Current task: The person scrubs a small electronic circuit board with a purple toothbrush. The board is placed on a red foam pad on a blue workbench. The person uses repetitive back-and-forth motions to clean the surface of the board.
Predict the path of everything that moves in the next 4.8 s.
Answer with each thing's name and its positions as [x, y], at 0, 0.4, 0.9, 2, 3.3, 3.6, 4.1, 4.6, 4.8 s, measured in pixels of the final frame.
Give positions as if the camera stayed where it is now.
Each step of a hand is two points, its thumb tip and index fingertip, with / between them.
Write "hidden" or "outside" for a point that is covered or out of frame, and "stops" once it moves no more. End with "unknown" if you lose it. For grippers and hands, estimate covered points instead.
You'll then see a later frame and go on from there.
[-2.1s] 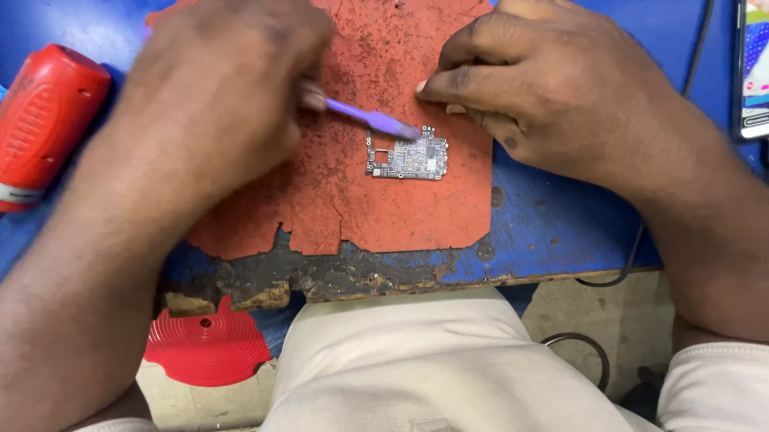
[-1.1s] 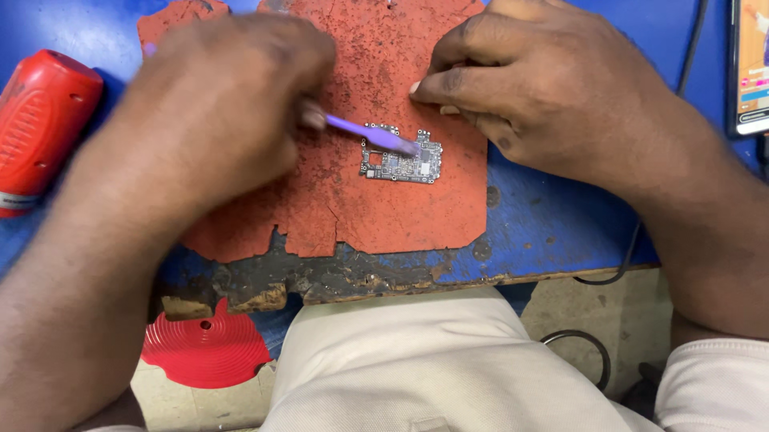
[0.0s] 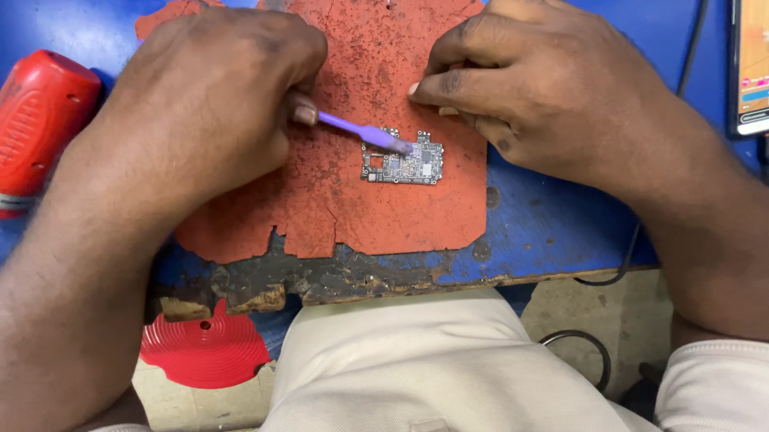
purple toothbrush: [340, 122] [347, 126] [344, 121] [367, 138] [380, 146] [367, 147] [358, 142] [360, 153] [340, 141]
left hand: [301, 117]/[294, 96] [299, 109]/[297, 91] [299, 105]/[291, 87] [325, 123]/[327, 103] [339, 142]/[334, 121] [328, 138]/[320, 118] [319, 136]/[320, 113] [319, 148]/[323, 137] [296, 132]/[297, 114]
right hand: [458, 113]/[425, 100] [464, 114]/[423, 99] [453, 114]/[423, 99] [443, 112]/[423, 100] [436, 123]/[416, 98] [444, 102]/[424, 90] [453, 107]/[417, 100] [436, 106]/[429, 89] [441, 109]/[423, 92]

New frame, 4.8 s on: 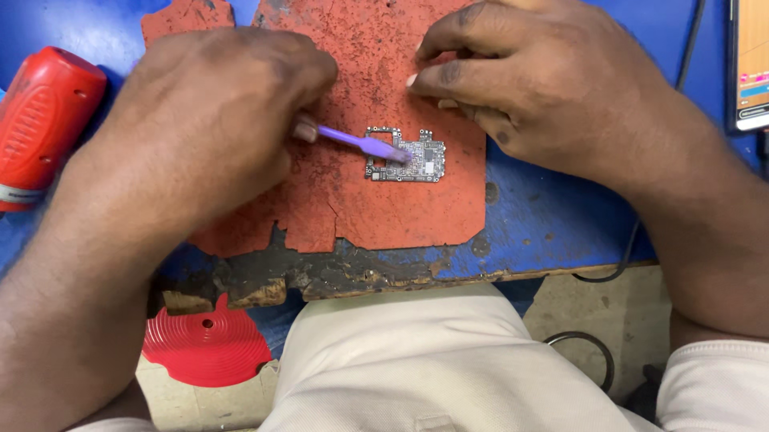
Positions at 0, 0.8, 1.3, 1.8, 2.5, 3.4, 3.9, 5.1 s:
purple toothbrush: [339, 137] [381, 171] [436, 108] [590, 40] [480, 6] [445, 105] [460, 87] [462, 88]
small circuit board: [406, 157] [406, 157] [394, 151] [391, 149] [393, 124] [390, 124] [394, 125] [396, 126]
left hand: [296, 128]/[297, 110] [342, 159]/[364, 143] [399, 118]/[352, 85] [369, 184]/[368, 87] [374, 173]/[348, 87] [371, 170]/[352, 87] [370, 173]/[359, 83] [375, 178]/[368, 88]
right hand: [438, 105]/[421, 87] [446, 112]/[417, 89] [419, 145]/[409, 100] outside/[532, 35] [509, 29]/[551, 24] [466, 86]/[489, 66] [488, 67]/[492, 50] [514, 81]/[497, 67]

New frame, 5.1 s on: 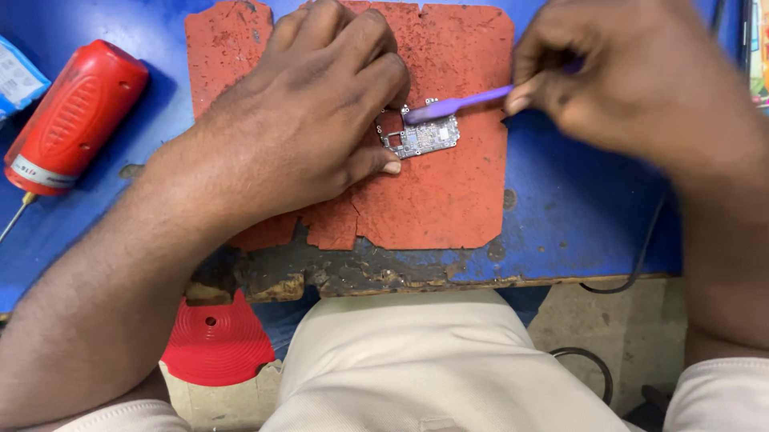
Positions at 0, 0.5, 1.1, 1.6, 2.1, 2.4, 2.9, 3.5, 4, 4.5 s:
purple toothbrush: [483, 97] [476, 103] [474, 96] [444, 107] [484, 98] [492, 98] [466, 130] [452, 133] [459, 113] [499, 90]
left hand: [397, 180]/[396, 93] [387, 173]/[386, 86] [386, 173]/[387, 85] [383, 177]/[384, 89] [380, 170]/[380, 94] [370, 160]/[381, 91] [346, 135]/[383, 103] [360, 127]/[386, 111] [351, 133]/[375, 115] [352, 131]/[376, 112]
right hand: [535, 92]/[519, 78] [516, 97]/[507, 74] [513, 89]/[502, 69] [482, 109]/[490, 89] [519, 85]/[514, 69] [528, 86]/[521, 70] [506, 127]/[500, 110] [493, 130]/[485, 114] [501, 104]/[493, 93] [522, 86]/[534, 63]

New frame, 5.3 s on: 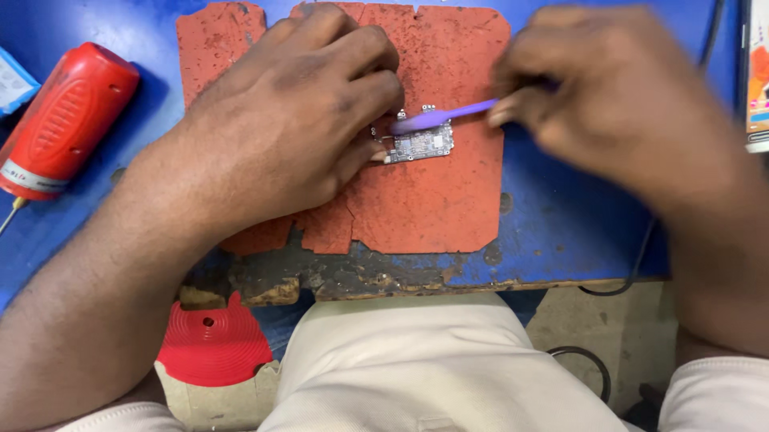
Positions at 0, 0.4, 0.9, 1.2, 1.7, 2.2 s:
purple toothbrush: [470, 109] [481, 103] [481, 110] [481, 111] [454, 126] [495, 109]
left hand: [375, 147]/[389, 107] [364, 146]/[379, 107] [373, 143]/[386, 104] [365, 144]/[383, 103] [356, 140]/[379, 108] [355, 136]/[373, 109]
right hand: [506, 109]/[507, 93] [516, 89]/[507, 78] [521, 105]/[512, 88] [526, 100]/[516, 90] [491, 126]/[500, 107] [525, 103]/[530, 83]

